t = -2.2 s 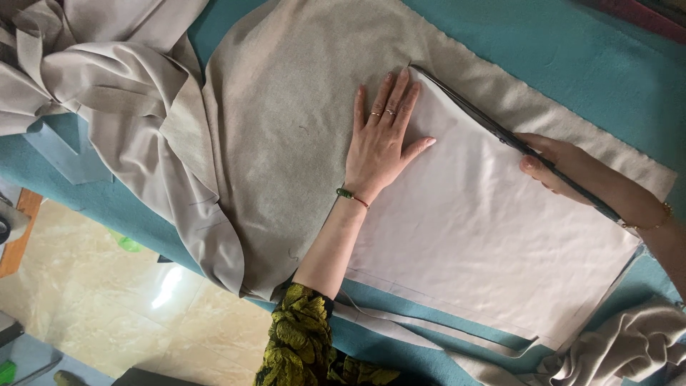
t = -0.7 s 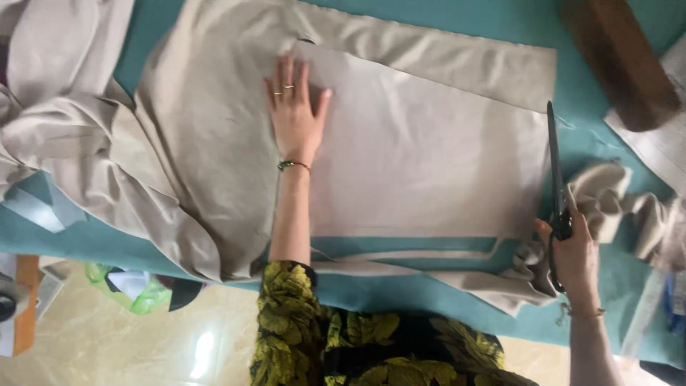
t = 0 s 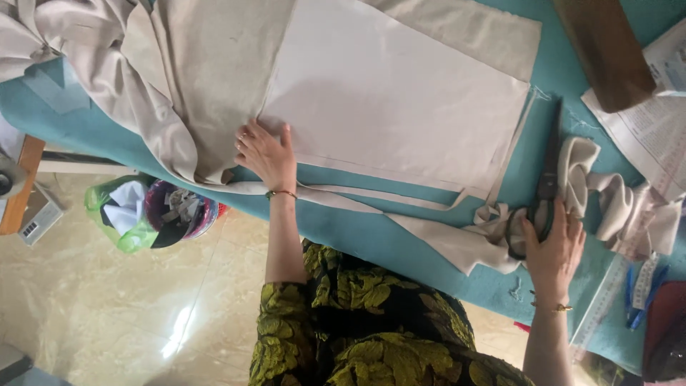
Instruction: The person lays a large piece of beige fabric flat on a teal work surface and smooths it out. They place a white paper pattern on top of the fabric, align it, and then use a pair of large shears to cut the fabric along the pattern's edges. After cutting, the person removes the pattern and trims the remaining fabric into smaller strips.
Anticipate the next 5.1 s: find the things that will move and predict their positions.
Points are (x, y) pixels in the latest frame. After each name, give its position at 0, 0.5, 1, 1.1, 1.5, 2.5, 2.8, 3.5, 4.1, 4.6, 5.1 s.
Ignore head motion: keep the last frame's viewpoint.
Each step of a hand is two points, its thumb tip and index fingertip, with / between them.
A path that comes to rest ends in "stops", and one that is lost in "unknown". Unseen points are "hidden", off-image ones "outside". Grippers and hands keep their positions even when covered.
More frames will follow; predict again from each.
large black shears: (548, 182) (548, 188) (548, 188) (548, 188) (557, 187) (464, 142) (451, 127) (451, 135) (562, 218) (553, 210) (556, 216)
pale pattern panel with matching cut fabric: (391, 107) (433, 111) (448, 124) (453, 124) (449, 122) (445, 121) (449, 114) (454, 113) (449, 125) (470, 140) hidden
left hand: (285, 122)/(250, 122) (362, 120)/(355, 117) (432, 134)/(420, 134) (394, 114)/(384, 110) (360, 83)/(343, 81) (352, 96)/(352, 76) (354, 98)/(355, 72) (360, 101)/(349, 70) (408, 136)/(377, 119) (444, 141)/(448, 137) outside
right hand: (525, 220)/(560, 199) (526, 226)/(557, 211) (524, 231)/(559, 213) (524, 235)/(561, 214) (539, 236)/(578, 217) (462, 190)/(468, 127) (452, 167)/(455, 113) (453, 177)/(458, 120) (534, 243)/(578, 221) stops

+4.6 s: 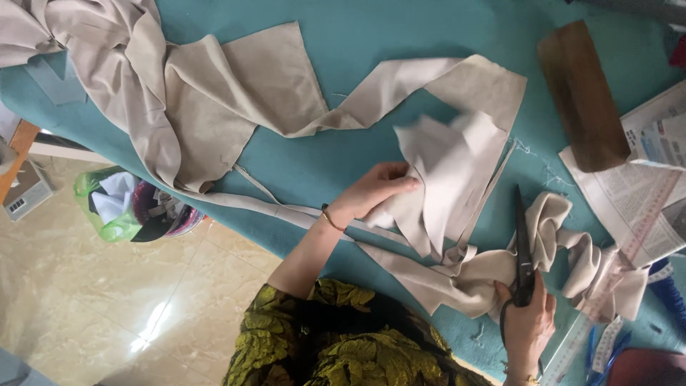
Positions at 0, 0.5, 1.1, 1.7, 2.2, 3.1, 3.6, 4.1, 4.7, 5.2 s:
large black shears: (522, 261) (524, 267) (467, 257) (415, 295) (286, 264) (307, 247) (412, 352) (419, 337) (424, 318) (438, 272)
large beige fabric: (182, 91) (182, 91) (210, 123) (200, 100) (200, 80) (192, 75) (200, 80) stops
beige fabric offcut: (549, 241) (549, 241) (549, 241) (549, 241) (549, 241) (549, 241) (549, 241) (503, 232) (457, 191) (463, 187)
bunch of thin beige fabric strips: (370, 231) (370, 231) (361, 224) (411, 212) (391, 207) (391, 207) (405, 202) (399, 202) hidden hidden
left hand: (417, 180)/(423, 177) (440, 15)/outside (322, 219)/(319, 221) (405, 221)/(409, 191) (290, 154)/(290, 155) (281, 164)/(285, 157) (387, 269)/(402, 213) (394, 232)/(412, 232) (286, 157)/(287, 147) (260, 147)/(261, 138)
right hand: (498, 285)/(539, 270) (498, 289)/(541, 274) (448, 294)/(475, 263) (399, 326)/(402, 304) (284, 286)/(282, 274) (306, 263)/(311, 240) (410, 362)/(406, 339) (410, 339)/(417, 317) (428, 334)/(413, 308) (467, 301)/(426, 279)

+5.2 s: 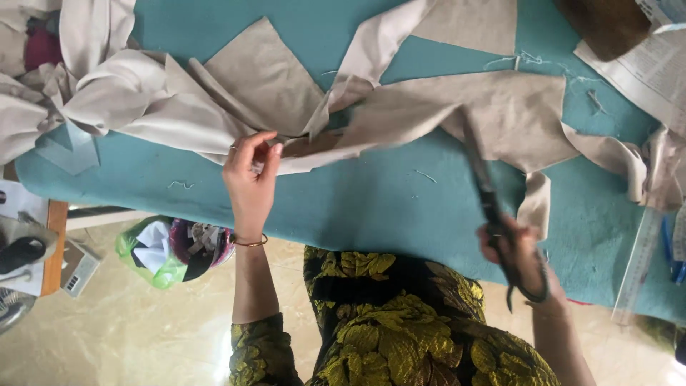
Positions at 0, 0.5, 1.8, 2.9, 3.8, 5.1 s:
large black shears: (491, 209) (642, 219) (511, 194) (500, 232) (484, 230) (500, 178)
beige fabric offcut: (488, 118) (590, 117) (586, 111) (586, 111) (586, 111) (545, 121)
bunch of thin beige fabric strips: hidden (437, 109) (401, 131) (356, 146) (374, 148) (355, 178)
left hand: (279, 143)/(277, 134) (400, 144)/(394, 113) (441, 121)/(439, 116) (309, 167)/(309, 164) (368, 167)/(349, 144) (357, 197)/(358, 192)
right hand: (532, 227)/(480, 221) (684, 257)/(607, 239) (535, 208)/(498, 194) (525, 250)/(485, 250) (477, 248)/(480, 220) outside

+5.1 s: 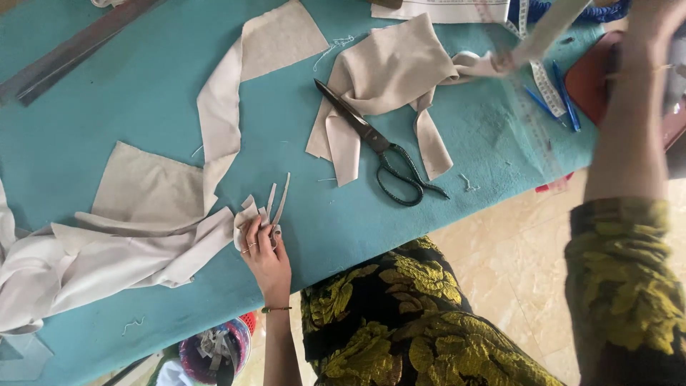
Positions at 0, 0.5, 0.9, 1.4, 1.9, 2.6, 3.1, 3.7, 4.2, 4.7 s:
beige fabric offcut: (402, 70) (413, 71) (422, 72) (413, 94) stops
bunch of thin beige fabric strips: (260, 218) (260, 214) (263, 213) (270, 213) (358, 222) (292, 267) (189, 377) (201, 349) (201, 349) hidden
left hand: (277, 231)/(273, 227) (263, 233)/(264, 216) (256, 233)/(261, 219) (263, 221)/(258, 212) (339, 214)/(350, 206) (227, 294)/(237, 291) outside outside (175, 309)/(156, 303) (202, 236)/(167, 219)

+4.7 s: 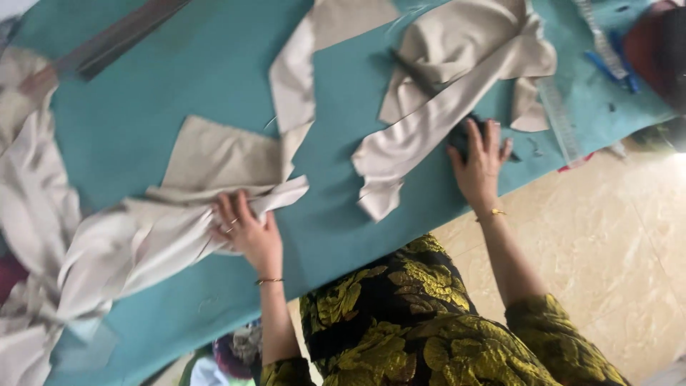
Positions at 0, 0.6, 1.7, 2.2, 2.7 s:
large black shears: (450, 110) (480, 41) outside hidden hidden
large beige fabric: (177, 220) (180, 213) (167, 217) (180, 205) (212, 204)
beige fabric offcut: (461, 75) (456, 68) (498, 37) (464, 48) (464, 48)
left hand: (270, 213)/(241, 193) (261, 204)/(244, 186) (282, 206)/(274, 205) (384, 199)/(380, 201) (245, 152)/(224, 143)
right hand: (447, 151)/(469, 122) (479, 72)/(498, 43) (478, 52)/(469, 28) (329, 181)/(301, 140) (328, 128)/(317, 124)

